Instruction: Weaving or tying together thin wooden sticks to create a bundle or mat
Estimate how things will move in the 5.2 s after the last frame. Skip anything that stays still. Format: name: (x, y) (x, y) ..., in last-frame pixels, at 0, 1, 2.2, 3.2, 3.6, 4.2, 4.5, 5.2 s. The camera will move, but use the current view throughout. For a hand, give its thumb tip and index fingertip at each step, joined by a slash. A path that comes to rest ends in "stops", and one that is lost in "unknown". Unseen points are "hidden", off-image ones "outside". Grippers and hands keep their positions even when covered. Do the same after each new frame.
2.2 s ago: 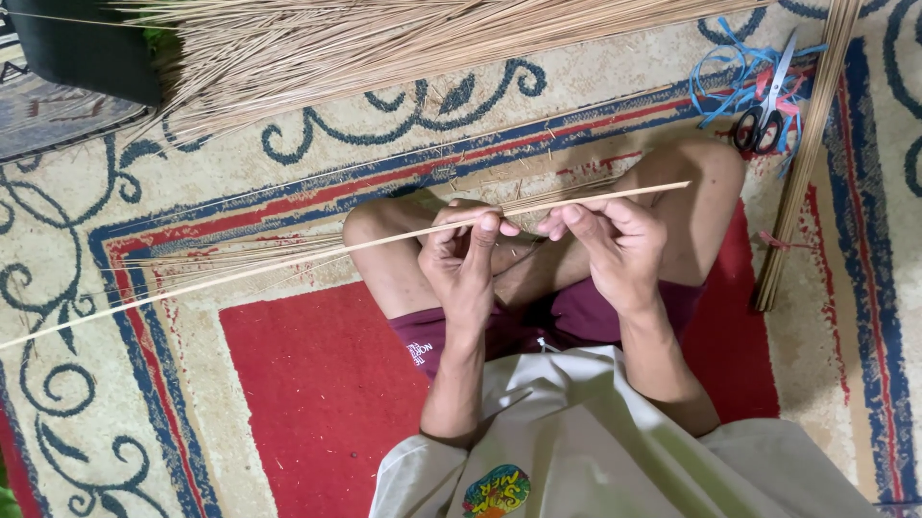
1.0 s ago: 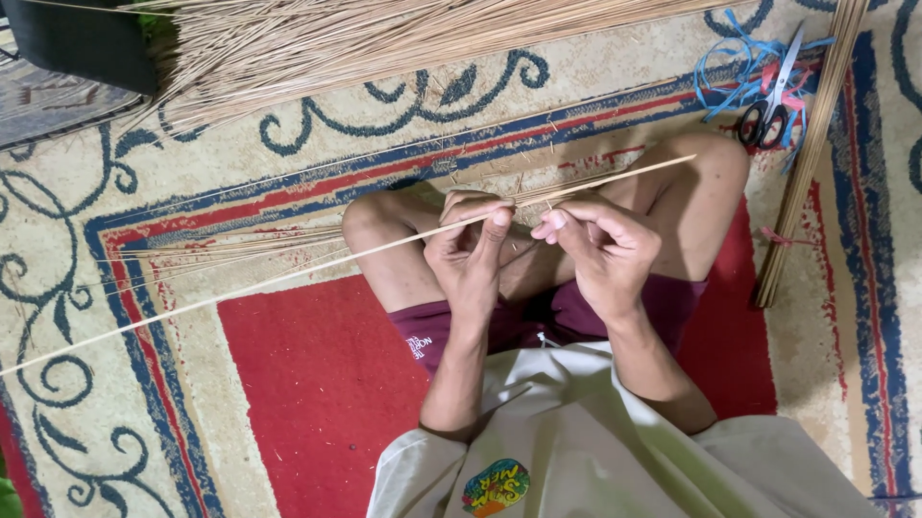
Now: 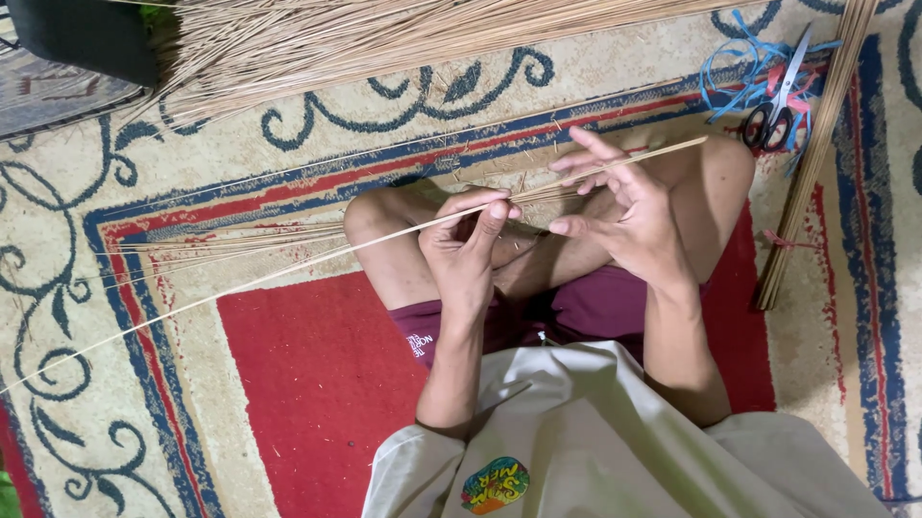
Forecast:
long thin wooden stick: (367, 243) (402, 204) (325, 211) (373, 269) (359, 246) (381, 273) (357, 266) (369, 264)
left hand: (508, 201)/(504, 193) (510, 209)/(500, 176) (485, 194)/(497, 197) (527, 226)/(544, 223) (506, 220)/(524, 219) (535, 231)/(540, 230) (504, 226)/(510, 224) (516, 226)/(521, 227)
right hand: (549, 224)/(574, 129) (644, 160)/(627, 163) (559, 208)/(548, 218) (604, 202)/(583, 207) (601, 207)/(579, 206) (600, 209)/(589, 215) (649, 216)/(574, 216) (576, 218)/(574, 207)

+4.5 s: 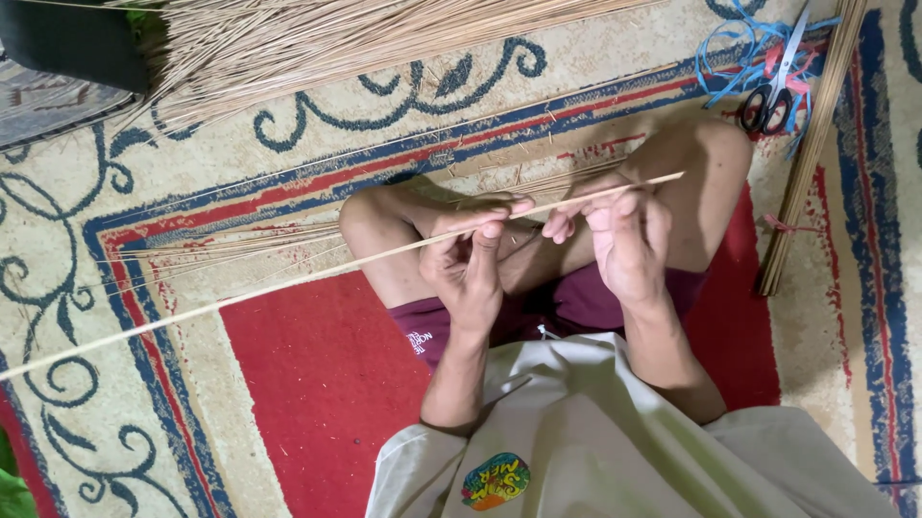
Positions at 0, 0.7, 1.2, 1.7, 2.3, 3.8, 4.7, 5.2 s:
long thin wooden stick: (346, 266) (358, 264) (349, 251) (353, 265) (352, 257) (341, 210) (330, 226) (360, 216)
left hand: (492, 221)/(499, 219) (505, 220)/(510, 222) (495, 217)/(501, 214) (502, 222)/(507, 221) (500, 218)/(504, 215) (526, 238)/(524, 233) (519, 196)/(518, 196) (378, 207)/(376, 206)
right hand: (639, 206)/(564, 208) (565, 210)/(563, 199) (575, 205)/(562, 195) (555, 210)/(552, 208) (574, 216)/(569, 194) (612, 178)/(594, 173) (594, 185)/(573, 178) (635, 166)/(623, 164)

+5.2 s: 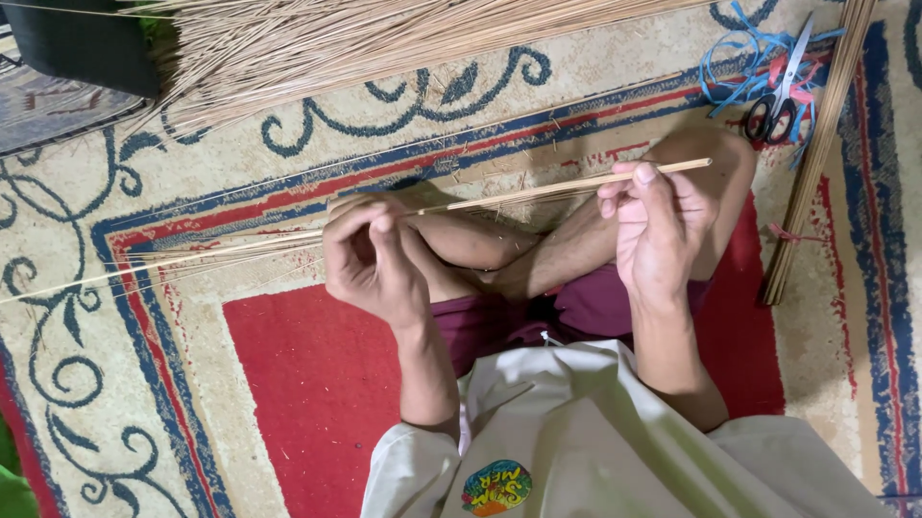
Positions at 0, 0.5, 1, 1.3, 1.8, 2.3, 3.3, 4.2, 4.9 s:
long thin wooden stick: (367, 220) (405, 174) (382, 186) (345, 221) (333, 253) (332, 250) (325, 238) (334, 254) (345, 258)
left hand: (385, 211)/(383, 210) (333, 227)/(337, 227) (467, 193)/(451, 141) (479, 203)/(492, 190) (482, 216)/(495, 214) (473, 214)/(484, 210) (443, 210)/(481, 213) (508, 220)/(496, 215) (506, 225)/(494, 220)
right hand: (639, 173)/(628, 171) (704, 144)/(677, 148) (670, 157)/(659, 157) (622, 180)/(602, 178) (550, 231)/(555, 192) (555, 212)/(544, 214) (547, 216)/(544, 202) (561, 216)/(556, 202) (558, 220)/(557, 210)

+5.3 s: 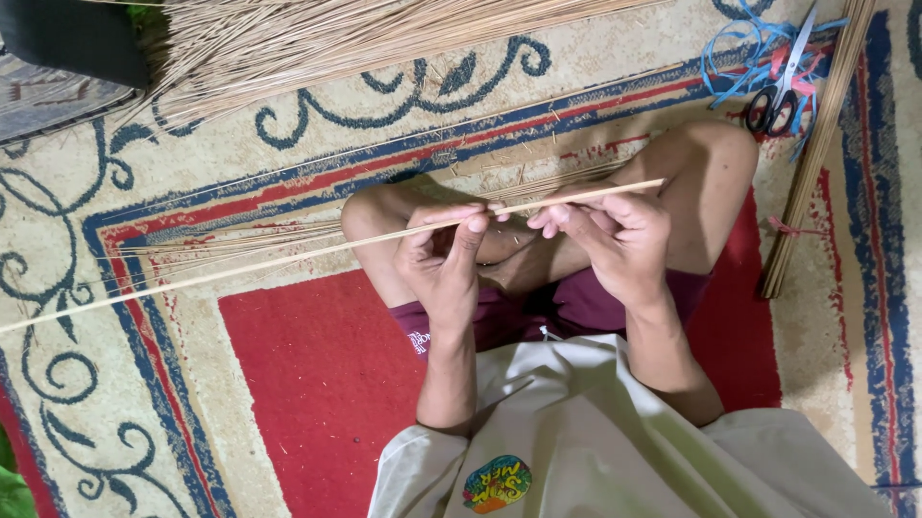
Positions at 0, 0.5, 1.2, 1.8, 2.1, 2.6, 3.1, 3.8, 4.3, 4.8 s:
long thin wooden stick: (329, 250) (326, 268) (308, 260) (301, 261) (298, 257) (292, 239) (296, 239) (289, 217) (299, 232) (307, 236)
left hand: (488, 213)/(479, 210) (494, 219)/(487, 218) (474, 213)/(465, 212) (461, 210)/(453, 209) (451, 208)/(442, 205) (471, 202)/(463, 199) (445, 193)/(443, 189) (445, 194)/(444, 190) (462, 197)/(460, 193) (474, 198)/(469, 197)
right hand: (553, 208)/(544, 205) (557, 202)/(543, 202) (557, 210)/(546, 197) (594, 190)/(593, 184) (639, 151)/(605, 178) (583, 182)/(587, 181) (676, 152)/(623, 180) (562, 201)/(556, 207) (566, 218)/(564, 179) (552, 193)/(538, 193)

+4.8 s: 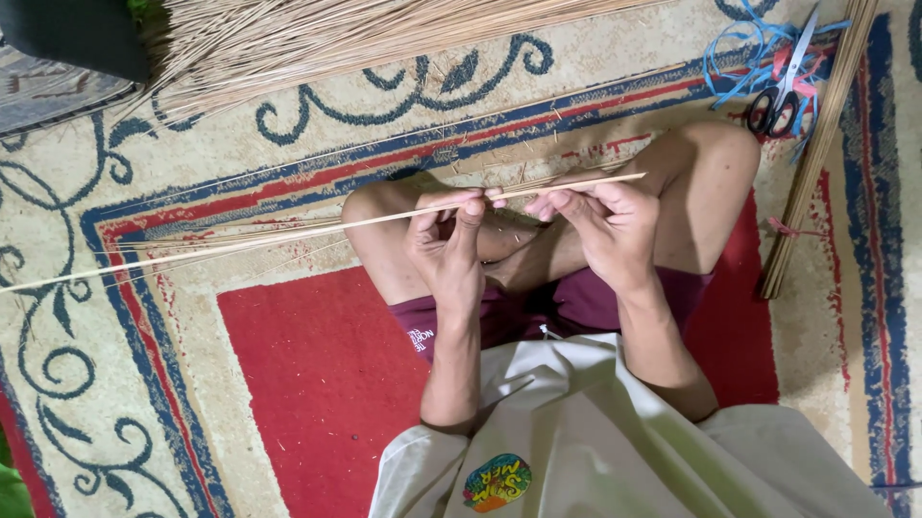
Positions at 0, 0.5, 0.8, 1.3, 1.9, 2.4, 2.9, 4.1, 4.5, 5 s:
long thin wooden stick: (310, 233) (313, 251) (322, 260) (327, 245) (320, 238) (302, 260) (304, 269) (306, 262) (303, 266) (310, 260)
left hand: (477, 197)/(472, 196) (484, 200)/(477, 200) (496, 203)/(489, 202) (493, 201)/(488, 199) (488, 199)/(481, 196) (515, 204)/(501, 204) (524, 205)/(508, 208) (501, 199)/(483, 205) (511, 201)/(506, 200) (494, 196)/(511, 178)
right hand: (555, 192)/(541, 192) (563, 186)/(555, 183) (565, 187)/(561, 181) (542, 225)/(539, 229) (547, 195)/(581, 115) (567, 195)/(553, 205) (561, 198)/(550, 202) (537, 241)/(540, 249) (556, 186)/(540, 192) (532, 232)/(527, 239)

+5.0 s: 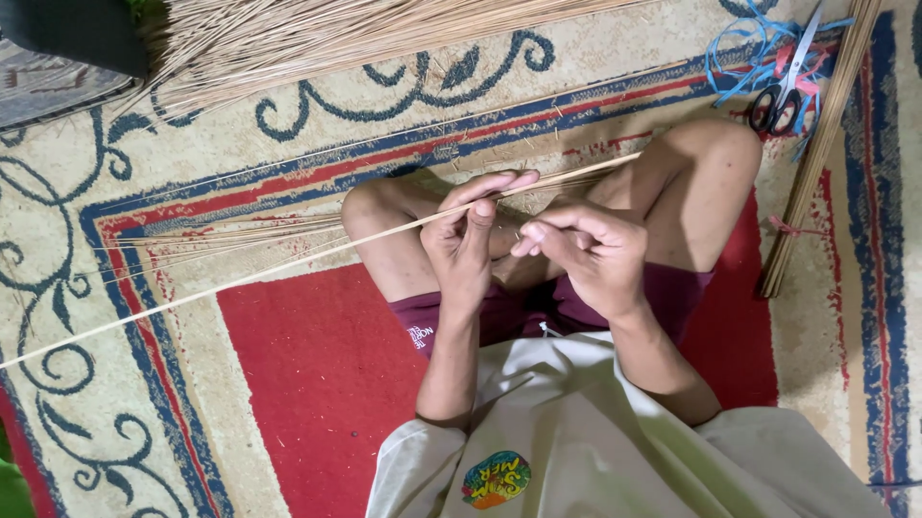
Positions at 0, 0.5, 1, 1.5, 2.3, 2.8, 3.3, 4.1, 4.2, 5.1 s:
long thin wooden stick: (310, 258) (301, 236) (301, 234) (301, 209) (324, 194) (326, 218) (341, 213) (291, 204) (288, 202) (293, 231)
left hand: (495, 194)/(512, 176) (507, 199)/(510, 186) (510, 196)/(501, 181) (490, 200)/(503, 208) (449, 189)/(413, 139) (441, 198)/(459, 189) (454, 193)/(461, 189) (473, 193)/(483, 173) (471, 189)/(494, 191) (477, 207)/(487, 208)
right hand: (533, 230)/(528, 237) (604, 178)/(588, 175) (602, 194)/(587, 191) (614, 182)/(601, 180) (647, 166)/(635, 167) (642, 164)/(628, 169) (657, 152)/(647, 159) (593, 189)/(582, 183) (582, 200)/(572, 182) (588, 207)/(586, 192)

